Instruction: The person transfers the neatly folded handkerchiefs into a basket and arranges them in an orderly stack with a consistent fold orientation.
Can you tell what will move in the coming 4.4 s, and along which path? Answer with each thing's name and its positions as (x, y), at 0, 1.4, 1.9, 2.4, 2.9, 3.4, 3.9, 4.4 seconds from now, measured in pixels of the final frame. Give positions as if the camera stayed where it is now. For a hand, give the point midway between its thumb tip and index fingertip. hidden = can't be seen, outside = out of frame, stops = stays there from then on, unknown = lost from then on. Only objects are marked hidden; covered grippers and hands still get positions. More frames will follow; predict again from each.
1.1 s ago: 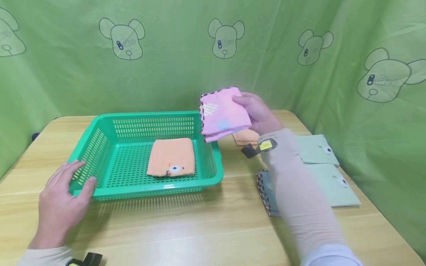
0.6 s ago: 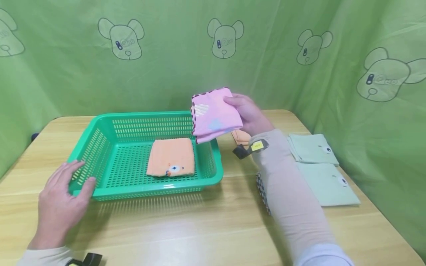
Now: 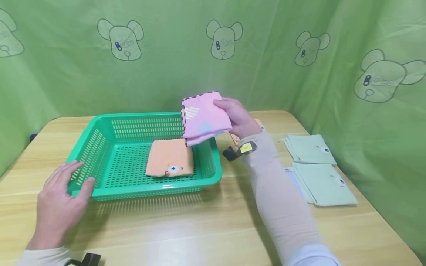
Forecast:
pink patterned handkerchief with checkered trim: (206, 117) (178, 126) (174, 134) (170, 142) (165, 145) (166, 153) stops
right hand: (220, 101) (193, 108) (190, 116) (186, 124) (184, 126) (189, 138) (195, 141) (196, 138)

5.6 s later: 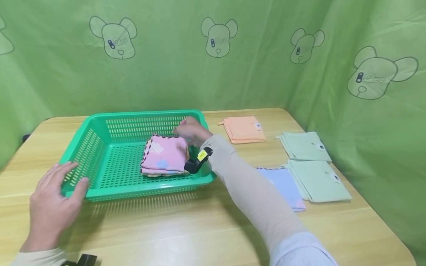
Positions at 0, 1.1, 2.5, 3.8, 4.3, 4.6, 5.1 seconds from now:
right hand: (188, 131) (214, 101) (262, 110) (269, 134) (273, 135) (269, 133) (264, 128)

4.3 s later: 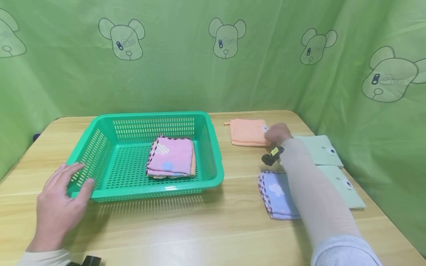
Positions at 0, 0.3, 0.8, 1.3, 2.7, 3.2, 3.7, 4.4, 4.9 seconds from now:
orange bear-face handkerchief: (250, 132) (250, 132) (250, 132) (250, 130) (252, 123) (251, 119) (251, 117) (251, 114) (246, 111)
right hand: (281, 138) (277, 135) (272, 130) (271, 125) (271, 113) (270, 108) (266, 105) (264, 103) (265, 97)

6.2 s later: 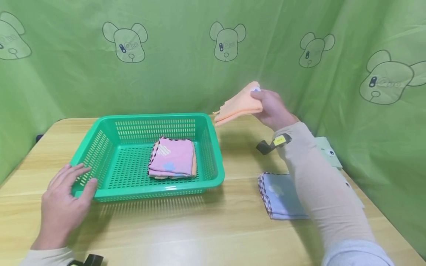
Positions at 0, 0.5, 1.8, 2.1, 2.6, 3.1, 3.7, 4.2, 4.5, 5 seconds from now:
orange bear-face handkerchief: (240, 105) (238, 105) (231, 104) (227, 105) (224, 106) (218, 108) (208, 111) (202, 112) (198, 114) (190, 116)
right hand: (256, 93) (258, 91) (247, 91) (242, 91) (238, 93) (235, 95) (227, 98) (221, 100) (217, 101) (210, 102)

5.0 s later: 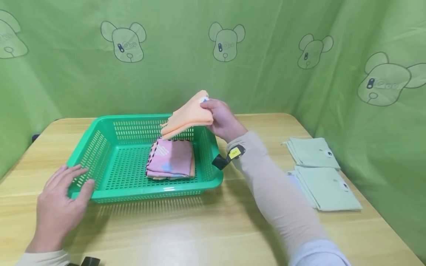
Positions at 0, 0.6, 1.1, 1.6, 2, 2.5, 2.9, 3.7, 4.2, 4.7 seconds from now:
orange bear-face handkerchief: (189, 116) (181, 118) (173, 123) (169, 134) (166, 141) (166, 151) (167, 154) (169, 155) stops
right hand: (209, 102) (201, 105) (195, 110) (189, 120) (184, 127) (187, 141) (189, 146) (192, 143) (195, 135) (195, 134)

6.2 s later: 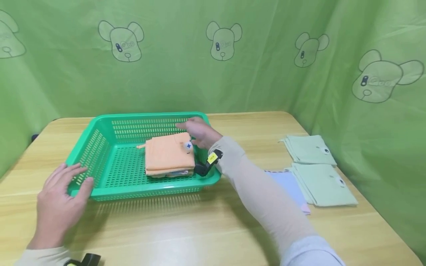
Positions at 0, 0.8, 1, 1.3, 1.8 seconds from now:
right hand: (193, 123) (203, 111) (210, 109) (221, 108) (240, 107)

